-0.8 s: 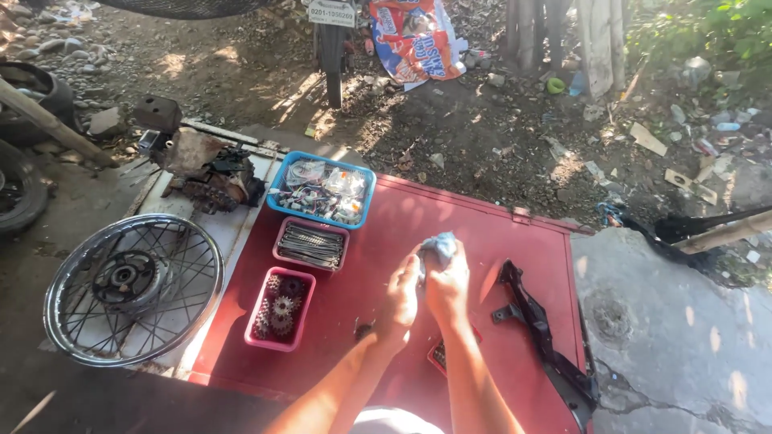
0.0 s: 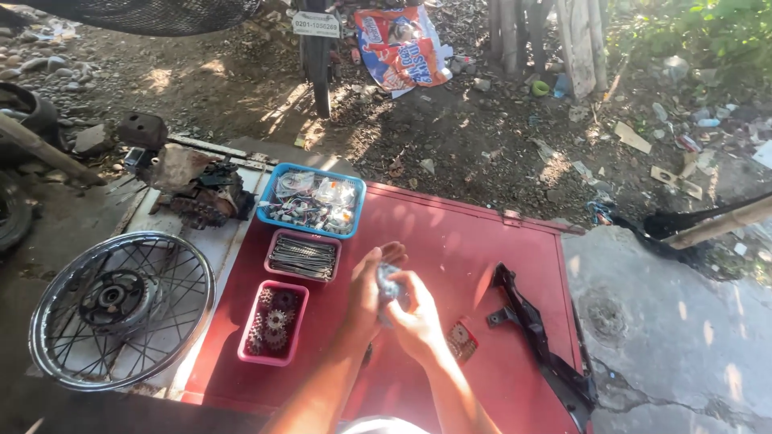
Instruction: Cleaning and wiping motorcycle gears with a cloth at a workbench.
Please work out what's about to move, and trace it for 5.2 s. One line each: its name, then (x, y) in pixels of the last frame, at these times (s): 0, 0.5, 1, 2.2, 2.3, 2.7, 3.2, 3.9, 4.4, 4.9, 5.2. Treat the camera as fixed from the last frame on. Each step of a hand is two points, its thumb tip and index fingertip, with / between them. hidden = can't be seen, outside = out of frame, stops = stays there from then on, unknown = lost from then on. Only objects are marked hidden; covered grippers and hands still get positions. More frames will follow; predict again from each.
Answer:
blue cloth: (387, 287) (420, 257) (407, 273) (425, 251) (408, 263) (412, 264) (425, 252) (426, 258) (419, 257) (388, 272) (385, 270)
left hand: (378, 254)/(396, 247) (410, 259)/(419, 250) (400, 243)/(412, 230) (413, 240)/(429, 232) (401, 237)/(418, 228) (404, 232)/(420, 224) (420, 273)/(417, 251) (414, 249)/(426, 241) (405, 253)/(427, 243) (377, 248)/(398, 250) (373, 252)/(392, 244)
right hand: (390, 306)/(387, 283) (421, 269)/(414, 254) (409, 285)/(400, 266) (417, 258)/(413, 249) (403, 271)/(400, 261) (408, 271)/(403, 258) (424, 264)/(419, 249) (426, 271)/(419, 261) (394, 276)/(385, 268) (381, 273)/(374, 274) (379, 278)/(372, 273)

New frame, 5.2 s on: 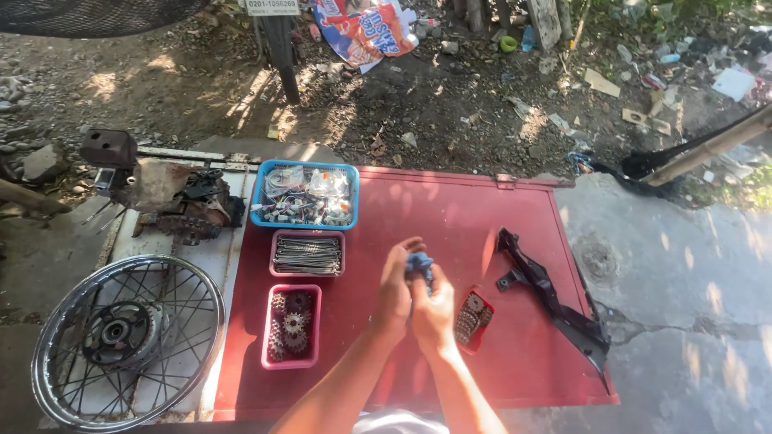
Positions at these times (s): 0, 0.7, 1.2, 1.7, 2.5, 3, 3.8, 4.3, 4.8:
blue cloth: (419, 266) (454, 261) (505, 257) (517, 257) (515, 236) (505, 233) (493, 227) (457, 250) (443, 303)
left hand: (404, 251)/(418, 239) (424, 246)/(442, 237) (487, 234)/(512, 232) (518, 233)/(521, 221) (509, 215)/(520, 211) (473, 226)/(489, 221) (484, 242)/(475, 224) (460, 236)/(460, 225) (429, 231)/(444, 220)
right hand: (415, 276)/(407, 272) (452, 266)/(447, 257) (502, 254)/(497, 248) (521, 255)/(506, 247) (510, 236)/(514, 234) (507, 248)/(501, 238) (494, 240)/(491, 230) (455, 266)/(455, 249) (452, 268)/(441, 280)

